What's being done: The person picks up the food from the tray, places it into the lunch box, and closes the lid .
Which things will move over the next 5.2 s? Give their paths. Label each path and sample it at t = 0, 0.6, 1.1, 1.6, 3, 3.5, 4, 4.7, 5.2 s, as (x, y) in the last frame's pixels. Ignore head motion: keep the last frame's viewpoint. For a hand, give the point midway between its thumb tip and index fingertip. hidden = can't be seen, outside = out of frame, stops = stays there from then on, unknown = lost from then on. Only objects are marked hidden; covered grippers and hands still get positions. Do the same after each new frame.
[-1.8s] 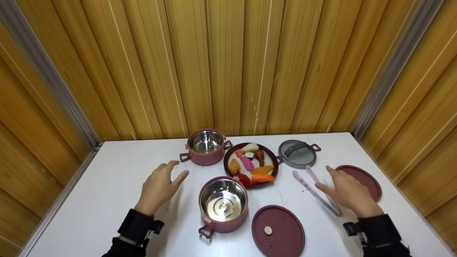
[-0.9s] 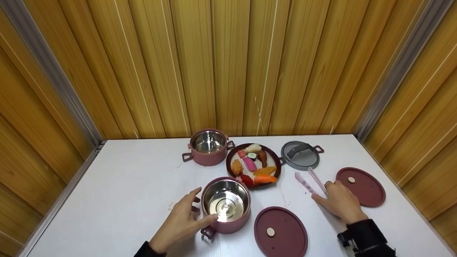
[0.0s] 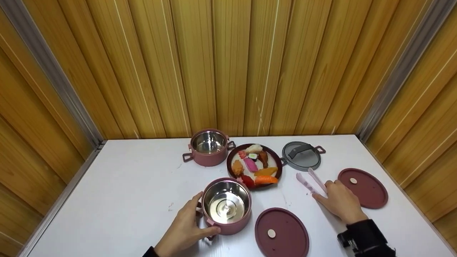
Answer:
pink food tongs: (317, 188) (318, 187) (317, 186) (315, 180) (270, 166) (263, 166) (260, 168) stops
right hand: (324, 196) (324, 197) (323, 192) (320, 186) (278, 174) (271, 175) stops

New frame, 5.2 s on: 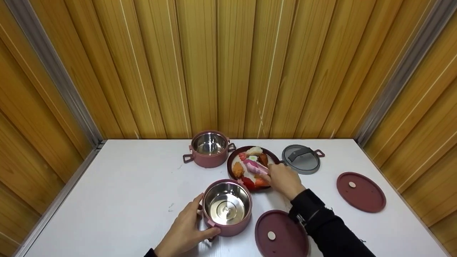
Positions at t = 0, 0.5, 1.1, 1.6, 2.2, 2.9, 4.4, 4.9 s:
pink food tongs: (260, 170) (263, 168) (267, 167) (268, 169) (260, 177) (244, 196) (236, 202) (235, 200)
purple toy sweet potato: (251, 166) (253, 164) (256, 162) (256, 163) (244, 168) (229, 190) (225, 199) (227, 199)
right hand: (270, 179) (273, 178) (276, 177) (277, 178) (267, 183) (255, 206) (250, 211) (250, 209)

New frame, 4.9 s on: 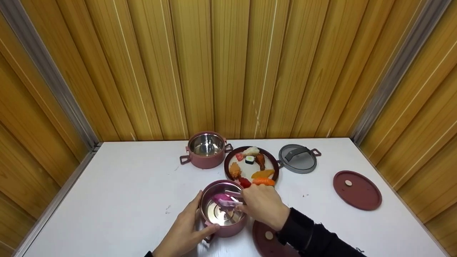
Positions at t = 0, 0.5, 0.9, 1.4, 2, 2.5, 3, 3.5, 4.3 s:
pink food tongs: (232, 201) (232, 199) (233, 197) (246, 181) (267, 161) (270, 160) (269, 164) stops
left hand: (215, 209) (215, 209) (215, 209) (208, 198) stops
right hand: (248, 210) (247, 207) (247, 204) (255, 189) (276, 172) (280, 171) (278, 174) stops

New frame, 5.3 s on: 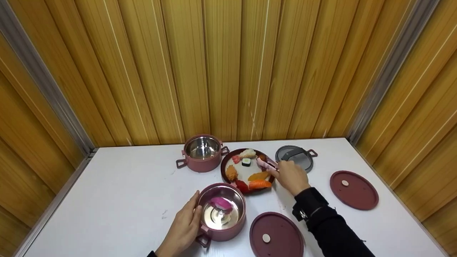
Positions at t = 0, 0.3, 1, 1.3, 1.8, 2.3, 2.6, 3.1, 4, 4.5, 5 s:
pink food tongs: (269, 166) (271, 164) (271, 162) (270, 162) (266, 161) (264, 163) (265, 165) (259, 171) (237, 191) (226, 203) (224, 208)
brown toy chicken drumstick: (262, 160) (264, 159) (263, 156) (261, 155) (256, 154) (253, 155) (252, 156) (245, 163) (221, 184) (212, 198) (210, 206)
right hand: (279, 176) (281, 174) (282, 173) (280, 173) (276, 173) (275, 175) (275, 178) (269, 181) (248, 202) (240, 211) (235, 215)

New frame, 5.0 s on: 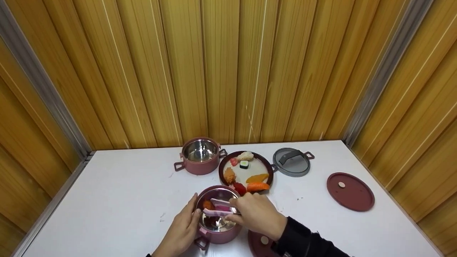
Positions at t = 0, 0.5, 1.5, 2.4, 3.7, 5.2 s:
pink food tongs: (222, 210) (221, 215) (221, 215) (220, 214) (243, 185) (268, 184)
right hand: (233, 217) (231, 221) (232, 222) (231, 221) (254, 196) (275, 191)

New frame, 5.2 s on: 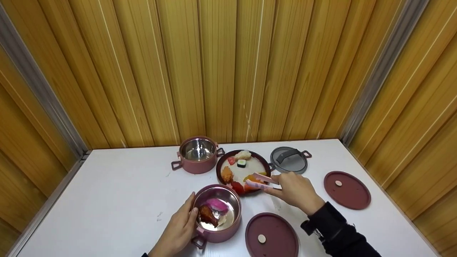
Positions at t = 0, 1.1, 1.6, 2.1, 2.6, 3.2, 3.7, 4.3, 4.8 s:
pink food tongs: (265, 183) (262, 184) (262, 184) (264, 184) (265, 183) (264, 181) (257, 183) (241, 194) (231, 205)
orange toy carrot: (253, 186) (256, 184) (254, 182) (254, 180) (254, 179) (252, 177) (245, 179) (228, 190) (219, 202)
right hand: (272, 190) (271, 190) (271, 189) (271, 188) (272, 187) (271, 185) (266, 187) (251, 198) (243, 211)

